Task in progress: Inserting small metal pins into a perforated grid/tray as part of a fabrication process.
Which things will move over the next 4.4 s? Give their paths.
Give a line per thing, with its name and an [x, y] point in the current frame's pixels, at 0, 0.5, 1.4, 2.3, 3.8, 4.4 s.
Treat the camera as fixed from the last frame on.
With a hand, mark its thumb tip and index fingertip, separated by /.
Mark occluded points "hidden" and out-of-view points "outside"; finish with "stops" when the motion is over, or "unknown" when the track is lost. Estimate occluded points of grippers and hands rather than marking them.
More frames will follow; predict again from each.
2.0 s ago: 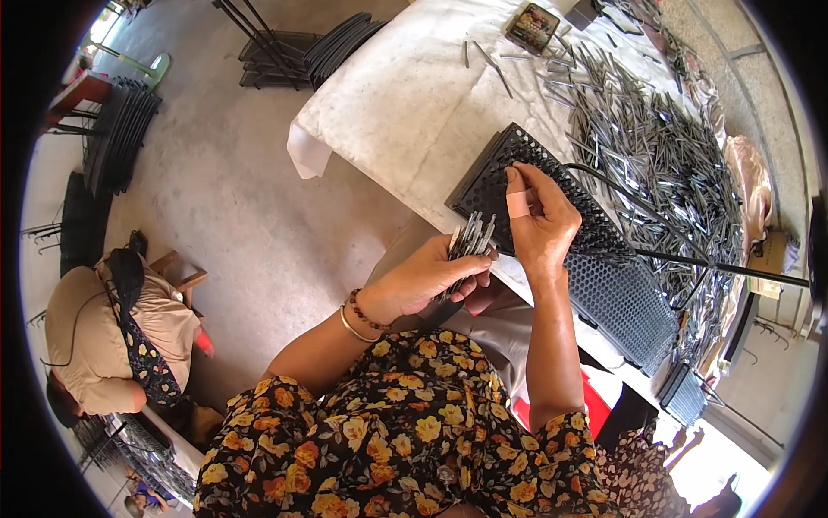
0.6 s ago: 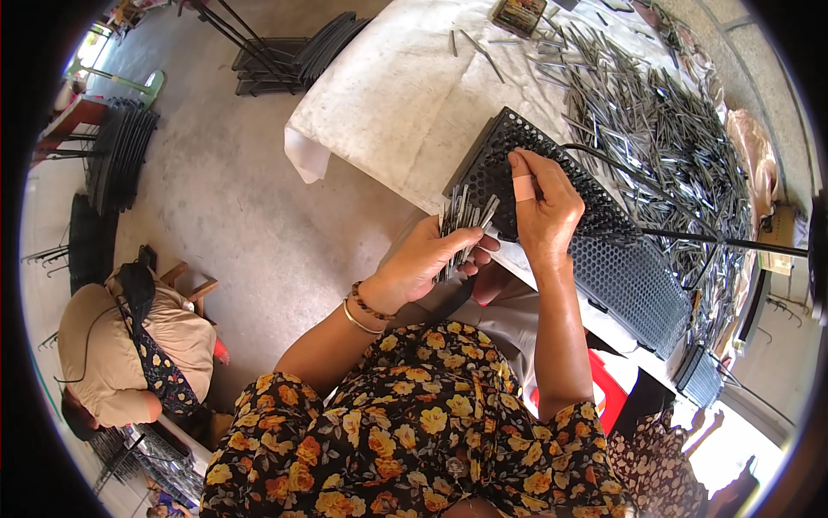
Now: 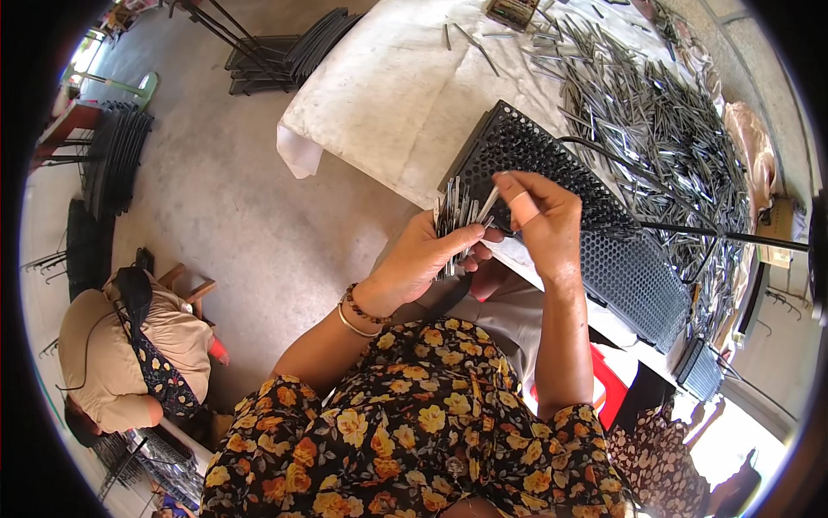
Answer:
bundle of metal pins: [454, 220] [455, 227] [454, 223] [462, 220] [475, 226] [457, 227]
left hand: [477, 226]/[487, 224] [476, 223]/[487, 225] [479, 227]/[485, 225] [485, 222]/[494, 217] [490, 238]/[495, 238] [476, 235]/[486, 232]
right hand: [505, 179]/[503, 176] [497, 200]/[496, 192] [494, 191]/[500, 181] [503, 208]/[501, 203] [514, 185]/[522, 177] [504, 152]/[508, 144]

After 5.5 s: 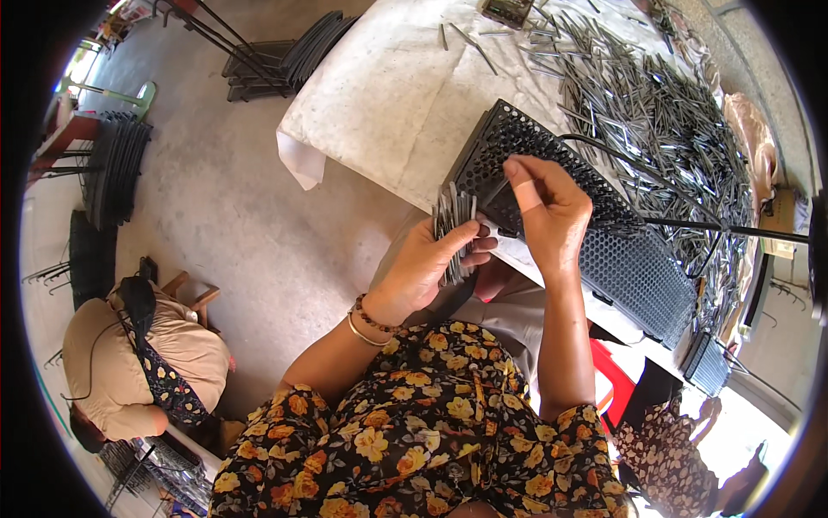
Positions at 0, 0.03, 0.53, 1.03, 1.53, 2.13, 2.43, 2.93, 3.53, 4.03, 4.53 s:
left hand: [475, 224]/[484, 219] [475, 224]/[484, 220] [476, 231]/[482, 230] [474, 223]/[479, 217] [479, 229]/[488, 228] [486, 227]/[498, 226] [483, 229]/[493, 229] [486, 231]/[493, 227] [486, 233]/[493, 232] stops
right hand: [507, 173]/[510, 166] [516, 164]/[520, 156] [500, 165]/[507, 155] [514, 175]/[513, 169] [498, 176]/[504, 165] [543, 176]/[546, 168] [537, 176]/[541, 168] [501, 203]/[503, 195] [538, 180]/[543, 171] [527, 190]/[534, 179] [523, 196]/[529, 187]

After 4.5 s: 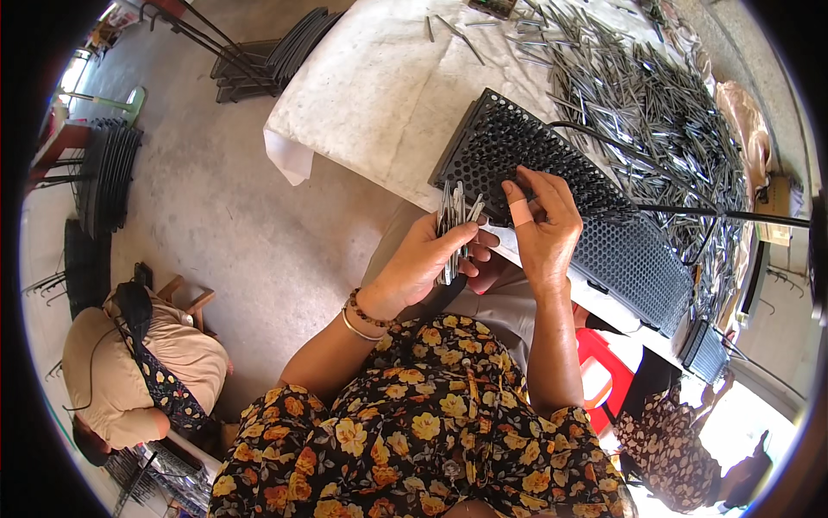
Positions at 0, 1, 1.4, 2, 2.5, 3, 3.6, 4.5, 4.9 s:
bundle of metal pins: [454, 225] [439, 226] [437, 224] [436, 222] [444, 224] [444, 226] [444, 229] [447, 235] [450, 233]
left hand: [475, 224]/[485, 225] [463, 225]/[474, 228] [461, 224]/[470, 217] [455, 212]/[465, 210] [465, 228]/[477, 228] [468, 238]/[474, 242] [463, 231]/[476, 233] [464, 225]/[483, 230] [473, 226]/[488, 229]
right hand: [514, 185]/[520, 176] [490, 151]/[497, 144] [467, 166]/[472, 151] [502, 155]/[508, 144] [486, 156]/[493, 146] [460, 191]/[462, 184] [520, 150]/[521, 150] [505, 179]/[511, 167] [514, 184]/[511, 177]

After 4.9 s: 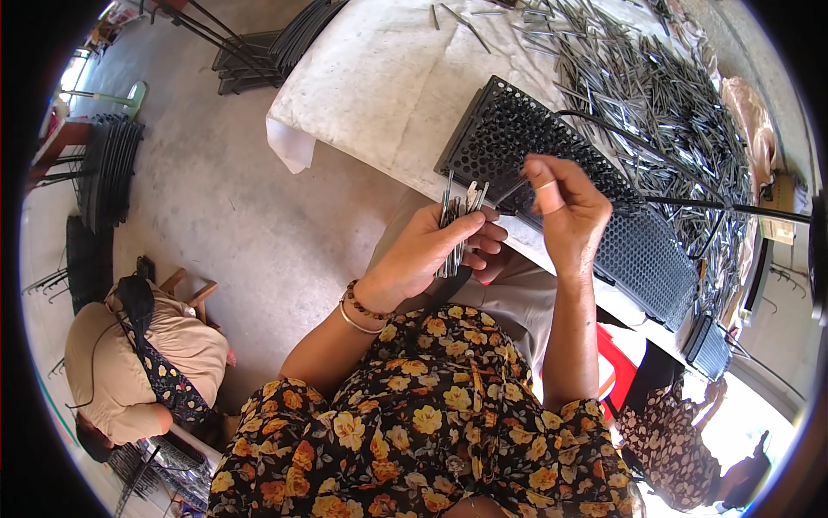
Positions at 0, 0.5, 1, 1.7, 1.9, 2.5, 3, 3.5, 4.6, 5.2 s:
bundle of metal pins: [457, 221] [459, 225] [473, 232] [478, 230] [480, 228] [481, 229] [493, 230] [483, 231] [510, 239] [498, 234]
left hand: [480, 215]/[495, 217] [479, 213]/[492, 221] [492, 217]/[505, 227] [494, 221]/[506, 225] [496, 221]/[509, 225] [499, 223]/[511, 227] [514, 226]/[521, 236] [496, 216]/[508, 226] [529, 235]/[538, 249] [515, 230]/[525, 244]
right hand: [523, 171]/[520, 165] [518, 160]/[525, 149] [519, 204]/[513, 202] [533, 164]/[542, 153] [536, 169]/[544, 158] [540, 179]/[547, 165] [544, 209]/[535, 206] [578, 200]/[582, 187] [570, 177]/[576, 166] [545, 191]/[555, 175]

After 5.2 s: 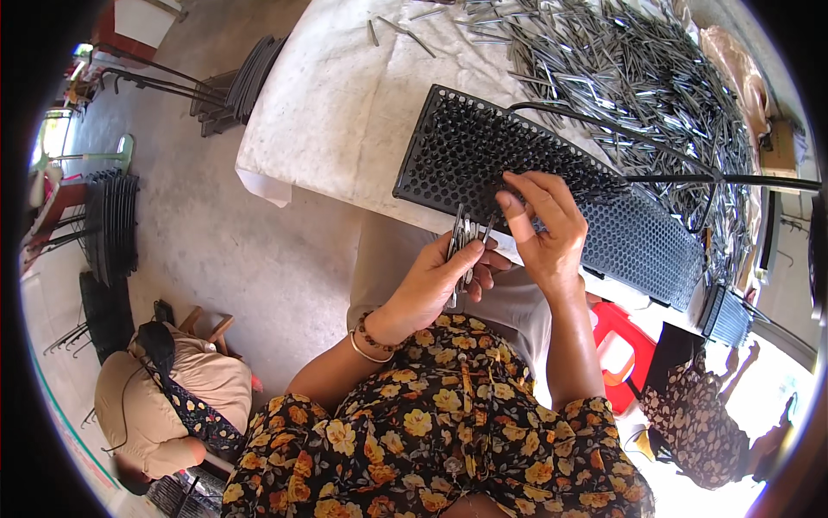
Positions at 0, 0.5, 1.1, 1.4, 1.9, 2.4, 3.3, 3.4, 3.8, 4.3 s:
bundle of metal pins: [463, 247] [463, 245] [454, 234] [449, 234] [421, 232] [408, 234] [416, 244] [409, 240] [386, 237] [400, 236]
thin metal pin: hidden hidden hidden hidden hidden hidden [443, 204] [447, 183] [435, 209] [426, 239]
left hand: [479, 242]/[495, 252] [479, 236]/[497, 245] [462, 238]/[477, 249] [458, 245]/[467, 255] [431, 235]/[447, 242] [425, 232]/[439, 245] [431, 241]/[440, 256] [423, 236]/[438, 249] [396, 224]/[418, 234] [408, 230]/[421, 243]
right hand: [501, 198]/[510, 179] [505, 166]/[514, 153] [476, 194]/[487, 173] [458, 210]/[462, 197] [435, 172]/[442, 160] [430, 206]/[437, 195] [451, 181]/[449, 176] [455, 168]/[453, 164] [452, 183]/[450, 178] [435, 213]/[439, 196]

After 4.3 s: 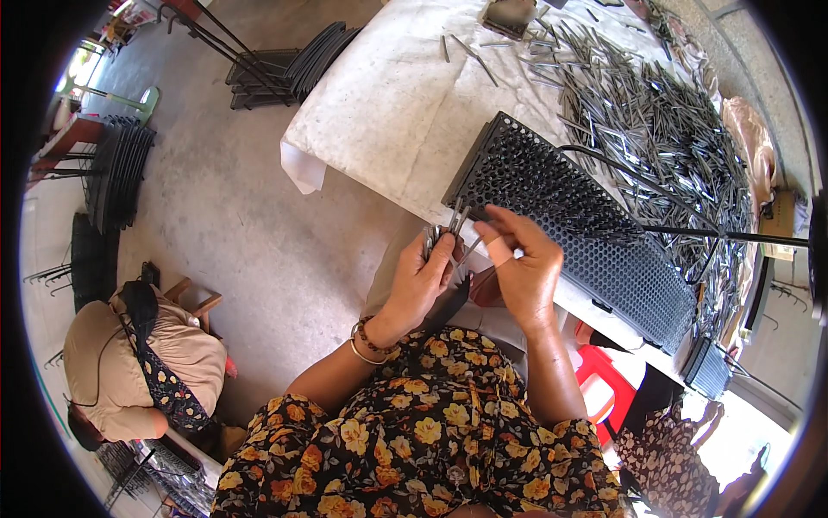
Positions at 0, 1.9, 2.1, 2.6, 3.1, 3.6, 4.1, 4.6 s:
bundle of metal pins: [441, 242] [448, 249] [452, 251] [461, 261] [462, 267] [475, 271] [470, 267] [480, 268]
left hand: [451, 238]/[459, 253] [461, 244]/[474, 256] [466, 246]/[477, 255] [481, 261]/[495, 264] [487, 259]/[503, 264] [492, 273]/[505, 278] [486, 258]/[499, 273] [497, 267]/[513, 273]
right hand: [485, 226]/[490, 212] [504, 203]/[511, 191] [494, 210]/[503, 195] [517, 202]/[521, 190] [500, 237]/[501, 228] [519, 214]/[525, 200] [520, 222]/[525, 208] [550, 205]/[555, 196]

